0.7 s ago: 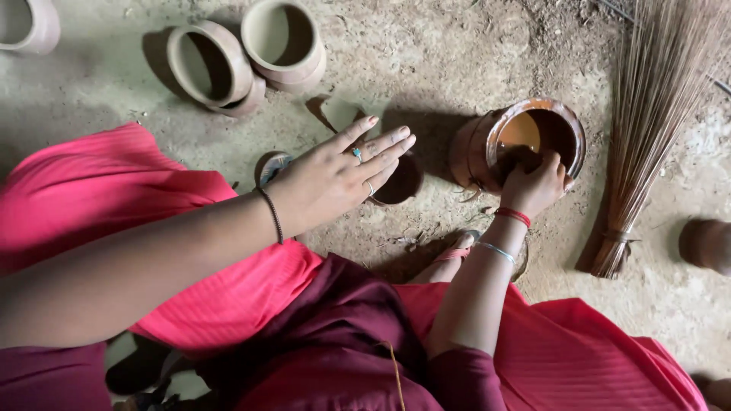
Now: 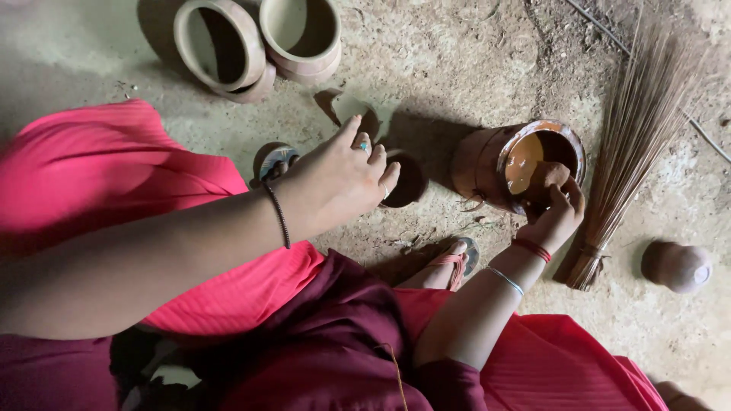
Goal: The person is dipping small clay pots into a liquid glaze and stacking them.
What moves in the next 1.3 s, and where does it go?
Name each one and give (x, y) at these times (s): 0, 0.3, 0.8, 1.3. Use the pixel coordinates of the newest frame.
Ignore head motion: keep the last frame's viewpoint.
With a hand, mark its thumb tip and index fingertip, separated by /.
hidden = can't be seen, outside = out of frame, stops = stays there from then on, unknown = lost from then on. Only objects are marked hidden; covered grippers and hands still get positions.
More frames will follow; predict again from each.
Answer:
left hand: (369, 184)/(390, 160) (370, 187)/(387, 160) (375, 138)/(406, 87) (362, 113)/(388, 51)
right hand: (552, 180)/(568, 171) (547, 188)/(563, 168) (535, 181)/(537, 175) (541, 181)/(544, 165)

